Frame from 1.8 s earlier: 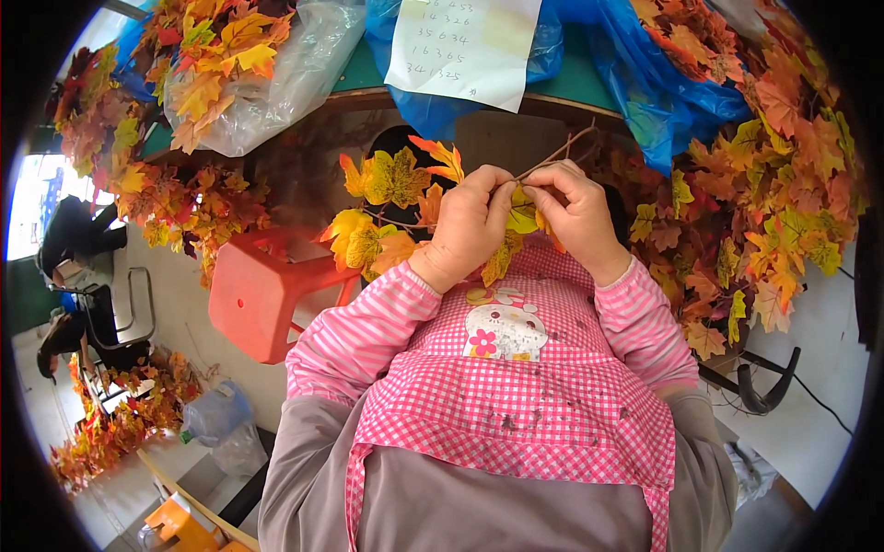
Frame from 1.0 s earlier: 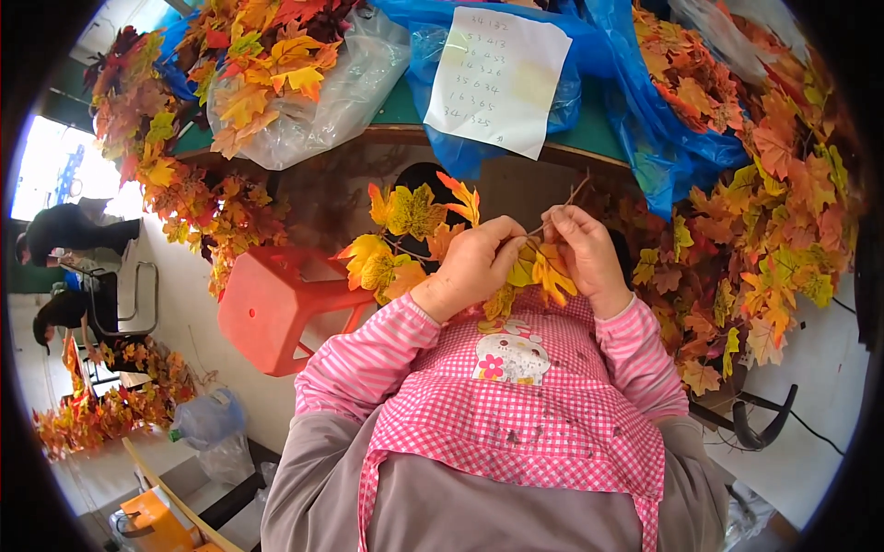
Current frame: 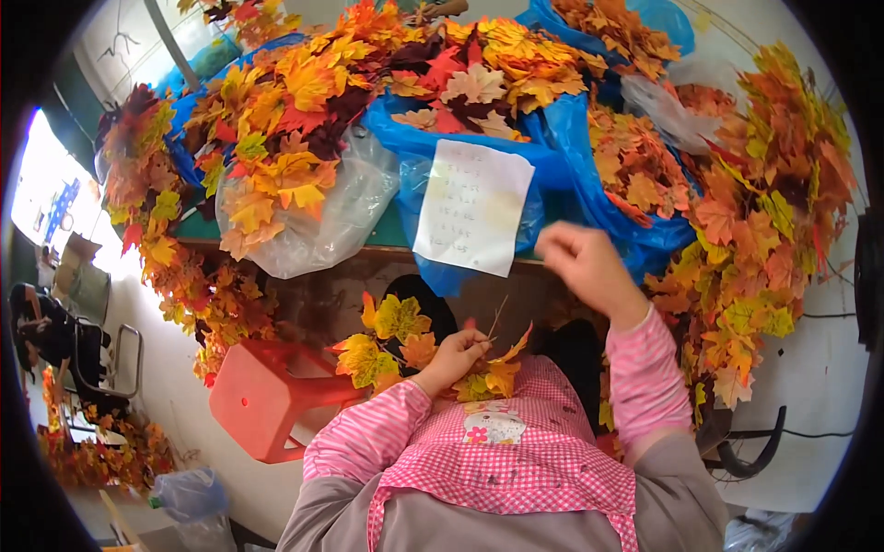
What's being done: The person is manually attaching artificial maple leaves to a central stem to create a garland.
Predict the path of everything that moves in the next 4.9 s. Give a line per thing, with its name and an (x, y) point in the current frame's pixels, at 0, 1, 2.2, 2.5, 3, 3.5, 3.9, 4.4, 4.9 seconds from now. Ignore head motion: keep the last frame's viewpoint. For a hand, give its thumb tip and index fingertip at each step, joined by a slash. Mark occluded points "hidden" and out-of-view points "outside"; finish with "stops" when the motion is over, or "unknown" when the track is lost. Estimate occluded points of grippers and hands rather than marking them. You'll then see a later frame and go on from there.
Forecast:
red maple leaf: hidden (528, 69) hidden hidden hidden hidden (532, 362) (541, 358) (512, 373)
left hand: (489, 343)/(490, 345) (492, 347)/(495, 345) (508, 329)/(507, 327) (511, 335)/(511, 333) (508, 338)/(507, 335) (504, 347)/(503, 343) (497, 346)/(496, 340) (526, 336)/(528, 324) (493, 349)/(493, 343)
right hand: (542, 248)/(542, 250) (519, 40)/(514, 30) (538, 327)/(533, 320) (539, 327)/(535, 322) (534, 331)/(531, 328) (522, 346)/(519, 341) (519, 332)/(511, 329) (547, 323)/(538, 325) (626, 242)/(634, 224)

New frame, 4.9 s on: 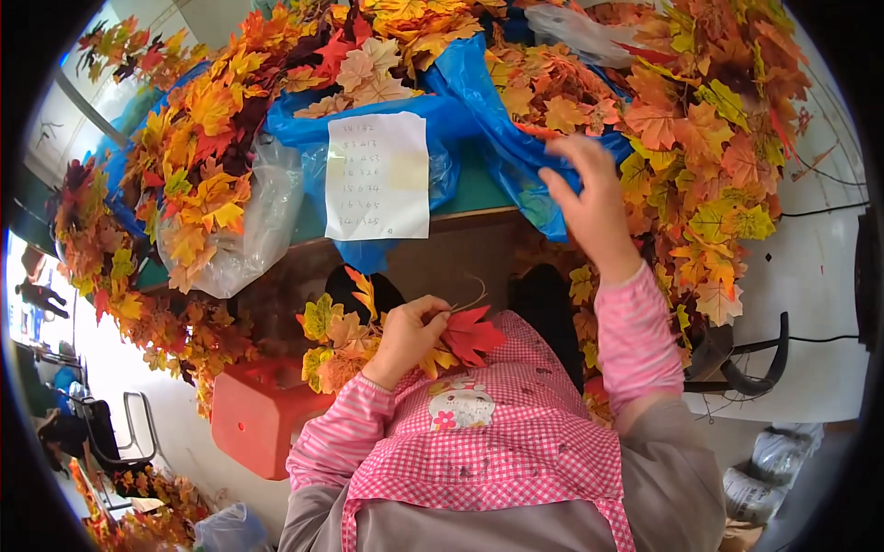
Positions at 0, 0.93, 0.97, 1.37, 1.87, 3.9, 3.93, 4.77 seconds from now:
right hand: (551, 171)/(556, 150) (559, 137)/(538, 115) (559, 131)/(540, 109) (587, 76)/(595, 69) (540, 124)/(545, 97) (556, 79)/(562, 78) (558, 83)/(562, 82) (585, 15)/(580, 17)

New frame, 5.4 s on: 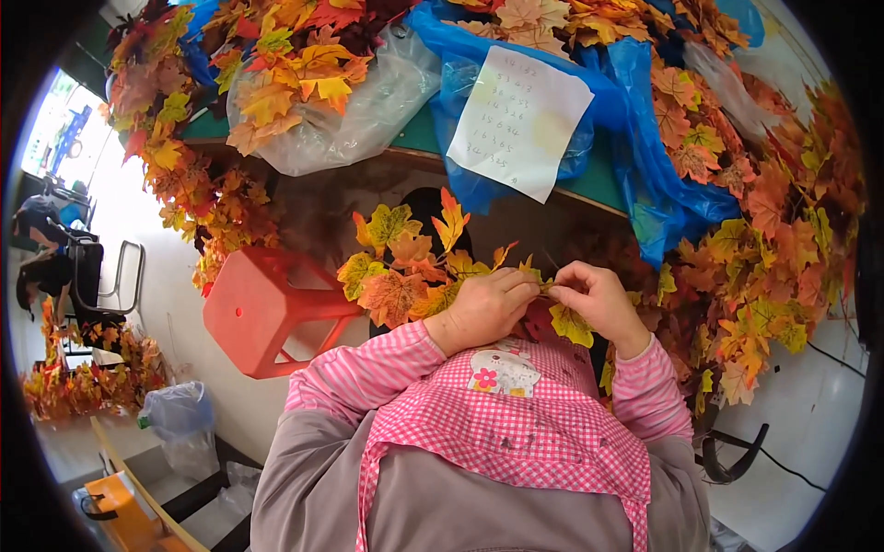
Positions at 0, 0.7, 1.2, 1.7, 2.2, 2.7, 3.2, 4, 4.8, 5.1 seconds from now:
yellow-green maple leaf: (570, 323) (593, 276) (556, 290) (551, 289) (540, 296) (546, 303) (523, 297) (547, 299) (519, 316) (519, 322)
left hand: (528, 302)/(535, 290) (520, 298)/(526, 288) (523, 267)/(525, 259) (521, 269)/(521, 261) (516, 274)/(517, 266) (517, 276)/(517, 269) (521, 267)/(526, 274) (537, 274)/(544, 257) (529, 285)/(535, 276) (527, 293)/(532, 284)
right hand: (556, 295)/(558, 287) (608, 237)/(607, 234) (557, 262)/(556, 255) (554, 261)/(552, 257) (547, 271)/(544, 264) (534, 273)/(531, 269) (532, 280)/(533, 271) (554, 276)/(557, 267) (652, 77)/(645, 77) (547, 34)/(549, 34)

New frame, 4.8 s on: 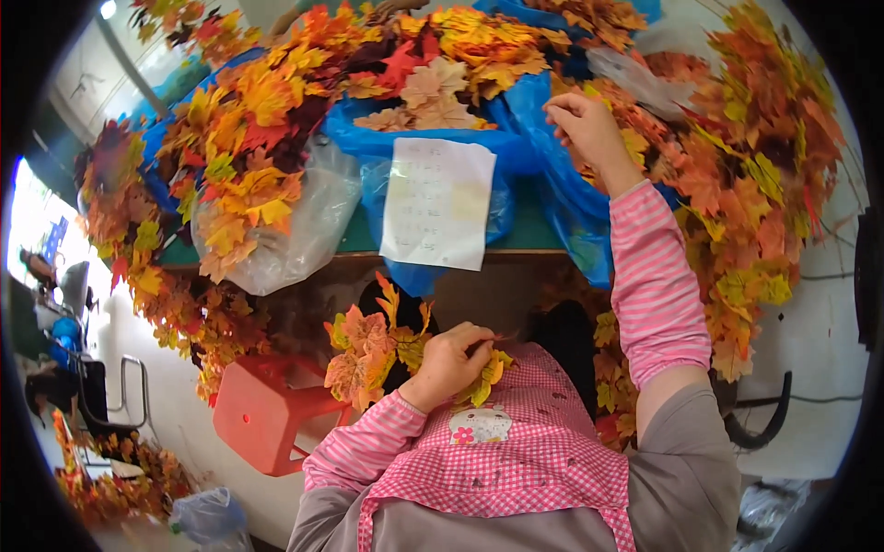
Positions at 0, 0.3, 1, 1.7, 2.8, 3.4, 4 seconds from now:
brown garland stem with maple leaves: (394, 348) (384, 347) (383, 352) (391, 350) (384, 354) (383, 355) (378, 360)
yellow-green maple leaf: (488, 374) (490, 380) (506, 375) (486, 373) (484, 378) (486, 380) (455, 376)
tan maple leaf: hidden (436, 84) (499, 43) (515, 347) (498, 348) (488, 355) (479, 362)
left hand: (488, 344)/(492, 334) (489, 352)/(493, 342) (504, 358)/(505, 350) (482, 332)/(484, 325) (478, 338)/(478, 332) (476, 341)/(477, 336) (472, 333)/(476, 335)
right hand: (548, 108)/(543, 110) (447, 101)/(450, 99) (514, 42)/(517, 45) (513, 320)/(507, 314) (503, 322)/(497, 318) (496, 334)/(489, 327) (493, 352)/(484, 342)

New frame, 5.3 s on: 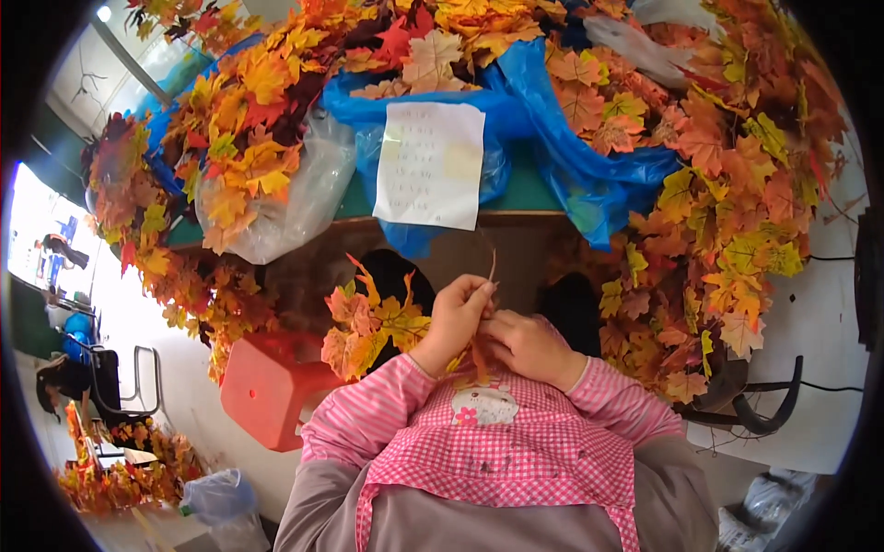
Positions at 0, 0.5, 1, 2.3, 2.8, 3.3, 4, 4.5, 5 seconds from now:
brown garland stem with maple leaves: (387, 327) (395, 321) (390, 321) (390, 328) (389, 327) (389, 328) (385, 319) (394, 329) (404, 310)
red maple leaf: hidden hidden hidden (436, 306) (437, 304) (440, 307) (443, 311) (445, 314) (435, 277)
tan maple leaf: (479, 359) (502, 317) (508, 317) (492, 359) (494, 357) (495, 358) (477, 353) hidden hidden
orange maple leaf: hidden (578, 66) (608, 57) (513, 323) (509, 324) (513, 325) (508, 342) (523, 350) (487, 343)
left hand: (490, 286)/(493, 289) (493, 299)/(496, 301) (491, 307)/(498, 305) (487, 302)/(486, 296) (487, 301)/(487, 296) (489, 304)/(489, 297) (501, 282)/(508, 283) (509, 323)/(511, 315) (481, 290)/(483, 285)
right hand: (490, 345)/(483, 333) (583, 92)/(584, 93) (609, 62)/(615, 63) (512, 292)/(509, 285) (509, 292)/(503, 285) (505, 296)/(503, 293) (506, 316)/(502, 307) (530, 291)/(521, 298) (610, 102)/(606, 102)

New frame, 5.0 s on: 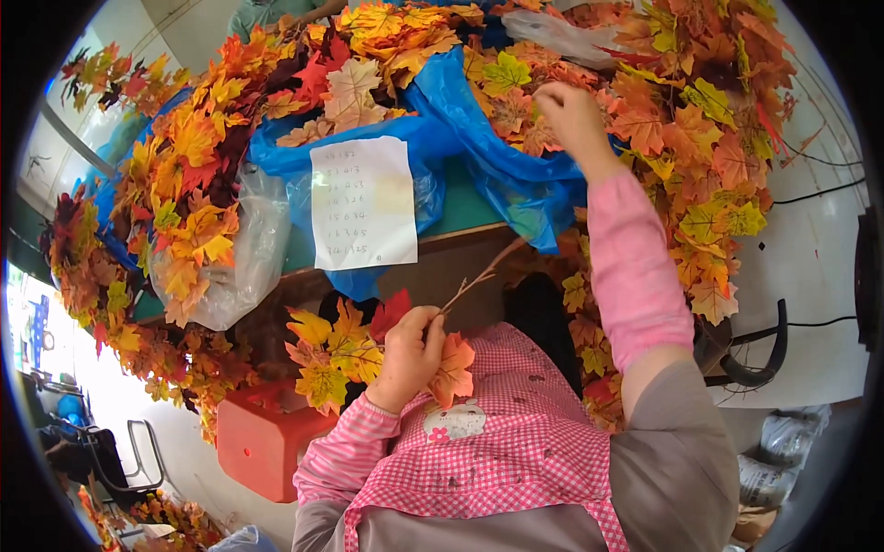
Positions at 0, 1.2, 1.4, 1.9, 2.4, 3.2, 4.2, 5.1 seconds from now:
brown garland stem with maple leaves: (366, 352) (360, 351) (363, 355) (360, 357) (356, 353) (349, 357) (354, 351) (347, 340)
red maple leaf: (389, 313) (385, 320) (388, 325) (387, 326) (383, 323) (380, 330) (369, 323) (372, 318)
orange maple leaf: (452, 370) (452, 366) (457, 363) (456, 377) (452, 384) (470, 373) hidden hidden
green maple leaf with dark veins: (506, 73) (483, 334) (477, 335) (469, 335) (472, 347) (473, 344) (476, 329) (479, 323)
left hand: (437, 318)/(438, 313) (435, 311)/(440, 311) (441, 317)/(443, 316) (445, 321)/(445, 318) (443, 323)/(443, 316) (461, 302)/(469, 306) (460, 328)/(460, 322) (467, 323)/(466, 318)
right hand: (537, 101)/(534, 102) (473, 301)/(476, 296) (468, 305)/(467, 303) (466, 306)/(459, 299) (458, 321)/(452, 313) (482, 301)/(477, 296) (494, 89)/(494, 85) (546, 68)/(557, 61)

